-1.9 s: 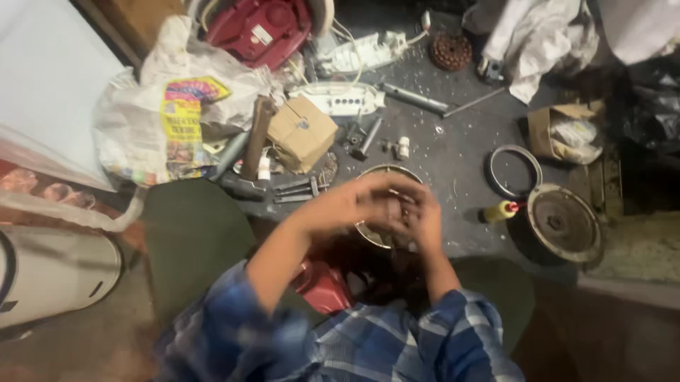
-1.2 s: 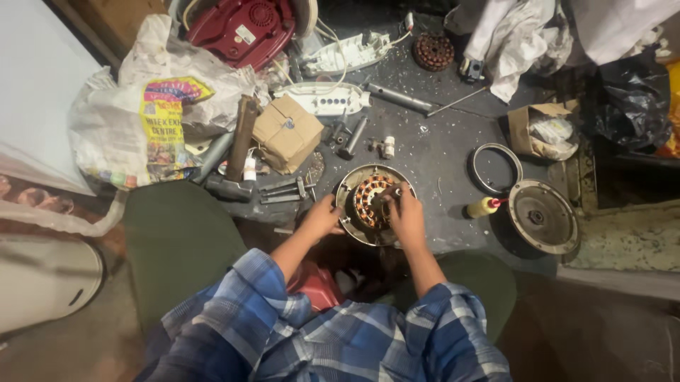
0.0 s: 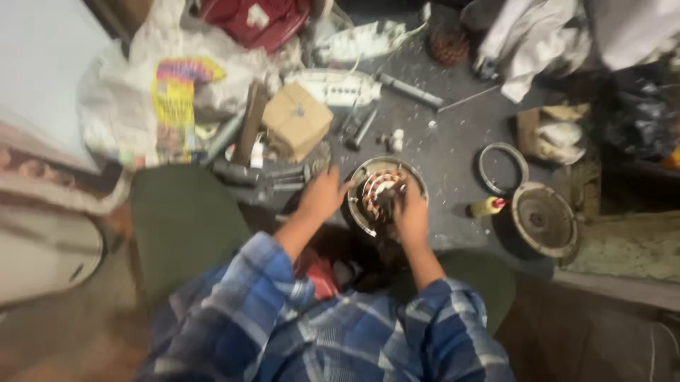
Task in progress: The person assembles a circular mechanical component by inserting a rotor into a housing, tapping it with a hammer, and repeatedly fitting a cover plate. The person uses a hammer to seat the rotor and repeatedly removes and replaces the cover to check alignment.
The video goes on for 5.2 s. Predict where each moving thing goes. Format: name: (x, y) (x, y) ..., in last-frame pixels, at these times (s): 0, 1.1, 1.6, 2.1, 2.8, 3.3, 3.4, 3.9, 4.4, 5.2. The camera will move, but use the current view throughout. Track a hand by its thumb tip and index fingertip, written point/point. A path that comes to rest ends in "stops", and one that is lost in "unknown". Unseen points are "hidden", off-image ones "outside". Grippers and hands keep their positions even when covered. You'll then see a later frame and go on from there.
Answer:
silver metal rotor ring: (503, 169) (503, 169) (503, 169) (503, 169) (503, 169) (503, 169) (503, 169) (503, 169) (505, 163) (491, 122)
left hand: (351, 185)/(336, 175) (354, 194)/(351, 180) (355, 194)/(356, 183) (360, 179)/(347, 153) (349, 186)/(350, 166) (349, 187)/(353, 166) (349, 186)/(353, 165) (349, 189)/(351, 168) (349, 192)/(347, 167) (358, 173)/(352, 147)
right hand: (396, 191)/(405, 174) (396, 191)/(404, 179) (399, 190)/(408, 178) (397, 189)/(405, 173) (396, 192)/(406, 174) (393, 193)/(388, 179) (391, 189)/(394, 178) (390, 188)/(394, 177) (472, 165)/(497, 147) (490, 149)/(500, 134)

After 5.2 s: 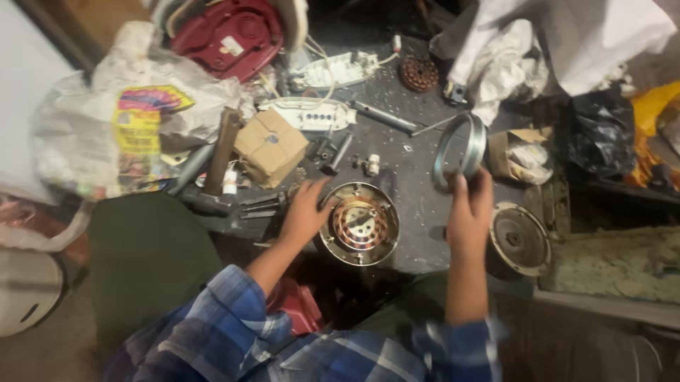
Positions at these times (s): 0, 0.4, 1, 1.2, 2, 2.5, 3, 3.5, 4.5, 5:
silver metal rotor ring: (459, 153) (375, 203) (372, 218) (382, 214) (371, 219) (366, 219) (362, 220) stops
left hand: (334, 203)/(327, 178) (348, 197)/(353, 186) (346, 214)/(343, 204) (352, 210)/(347, 193) (346, 202)/(346, 185) (338, 204)/(345, 189) (338, 204)/(343, 189) (335, 208)/(343, 192) (342, 244)/(342, 194) (342, 244)/(339, 201)
right hand: (460, 179)/(469, 164) (415, 213)/(405, 201) (402, 217)/(403, 220) (414, 214)/(407, 210) (398, 214)/(402, 194) (391, 216)/(392, 199) (388, 214)/(391, 199) (390, 213)/(390, 206) (365, 221)/(374, 196) (365, 216)/(390, 210)

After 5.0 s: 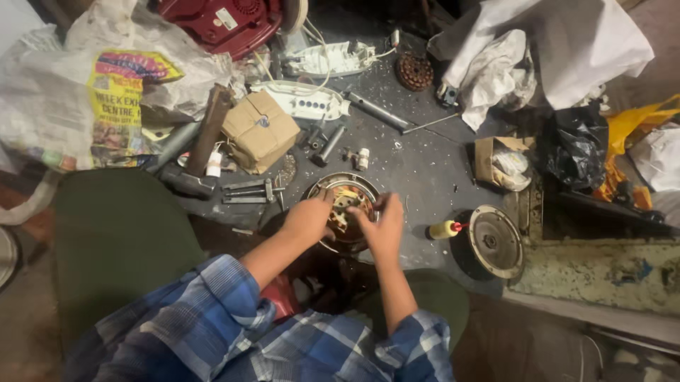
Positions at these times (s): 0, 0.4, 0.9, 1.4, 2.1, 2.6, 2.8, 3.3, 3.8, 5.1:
round beige motor cover plate: (495, 242) (495, 242) (495, 242) (495, 242) (495, 242) (495, 242) (495, 240) (512, 235) (482, 168) (360, 205)
left hand: (327, 236)/(327, 193) (326, 234)/(329, 189) (313, 202)/(304, 204) (311, 199)/(305, 194) (316, 205)/(320, 188) (317, 212)/(317, 193) (315, 209)/(315, 191) (315, 211)/(316, 190) (319, 204)/(315, 186) (326, 189)/(338, 181)
right hand: (353, 210)/(378, 205) (355, 210)/(350, 195) (359, 206)/(360, 201) (365, 210)/(363, 199) (353, 211)/(355, 199) (440, 212)/(455, 208) (502, 251)/(496, 240) (508, 241)/(503, 232) (475, 202)/(474, 196) (409, 228)/(397, 215)

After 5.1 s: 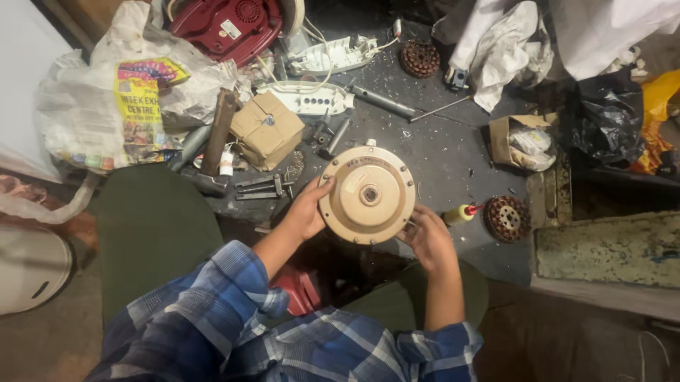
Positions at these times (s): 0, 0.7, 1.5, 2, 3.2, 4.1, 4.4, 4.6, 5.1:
left hand: (330, 180)/(343, 172) (330, 176)/(346, 173) (335, 180)/(341, 168) (340, 174)/(341, 153) (341, 174)/(344, 151) (353, 182)/(341, 152) (357, 187)/(346, 155) stops
right hand: (420, 215)/(408, 204) (409, 215)/(403, 208) (408, 218)/(407, 208) (406, 215)/(400, 206) (402, 216)/(407, 199) (401, 202)/(408, 190) (410, 177)/(426, 148) (390, 171)/(411, 138) (418, 144)/(451, 111)

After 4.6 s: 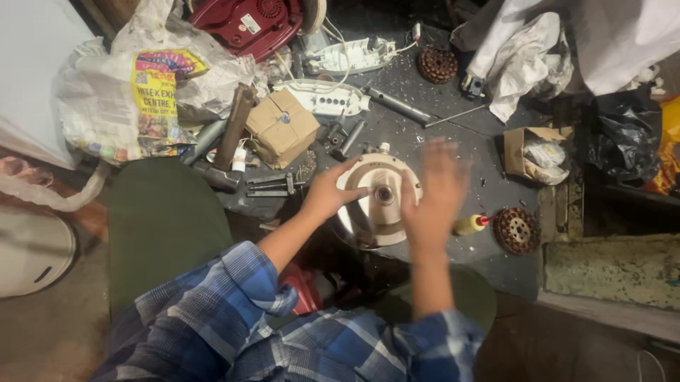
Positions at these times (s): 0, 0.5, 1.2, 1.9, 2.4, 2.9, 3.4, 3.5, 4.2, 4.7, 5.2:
round motor housing with copper-wound core and shaft: hidden hidden hidden (365, 208) (364, 208) (365, 208) (363, 208) (363, 208) (355, 203) (319, 239) (276, 251)
silver metal rotor ring: hidden hidden hidden (366, 207) (366, 207) (366, 207) (365, 207) (365, 207) (358, 203) (319, 236) (278, 247)
round beige motor cover plate: (379, 199) (381, 199) (380, 198) (420, 178) (418, 175) (422, 169) (418, 169) stops
left hand: (368, 193)/(358, 156) (369, 192)/(358, 156) (368, 189)/(360, 157) (380, 205)/(382, 191) (360, 197)/(376, 189) (370, 204)/(374, 195) (377, 205)/(378, 196) (377, 202)/(378, 192) (318, 184)/(313, 195) (314, 237)/(289, 212) (265, 239)/(252, 230)
right hand: (406, 179)/(429, 147) (436, 154)/(473, 122) (423, 189)/(418, 194) (444, 190)/(434, 176) (439, 189)/(431, 182) (440, 180)/(463, 186) (424, 185)/(453, 177) (416, 188)/(436, 170) (372, 190)/(374, 190) (339, 205)/(333, 219) (287, 209)/(285, 220)

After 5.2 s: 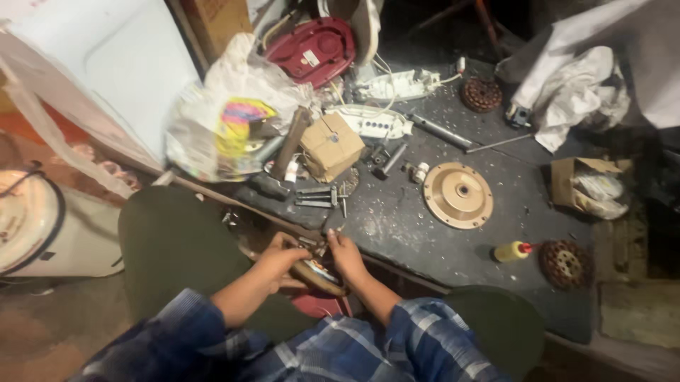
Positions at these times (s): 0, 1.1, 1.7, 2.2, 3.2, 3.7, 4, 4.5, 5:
round motor housing with copper-wound core and shaft: (316, 266) (340, 278) (354, 280) (357, 277) (360, 281) (353, 280) (352, 279) (349, 275) (346, 276)
wooden-handled hammer: (285, 155) (285, 155) (285, 155) (285, 155) (288, 161) (322, 159) (414, 225) (393, 247) (403, 234)
left hand: (307, 253)/(296, 243) (322, 284)/(336, 273) (335, 287)/(346, 270) (334, 283)/(348, 261) (338, 291)/(349, 277) (335, 281)/(346, 274) (333, 283)/(343, 272) (330, 284)/(343, 269) (328, 280)/(337, 270)
right hand: (330, 227)/(326, 238) (344, 261)/(355, 273) (361, 258)/(361, 266) (374, 271)/(362, 283) (302, 161)/(285, 148) (353, 180)/(362, 165) (401, 252)/(419, 234) (388, 272)/(403, 253) (390, 260)/(405, 250)

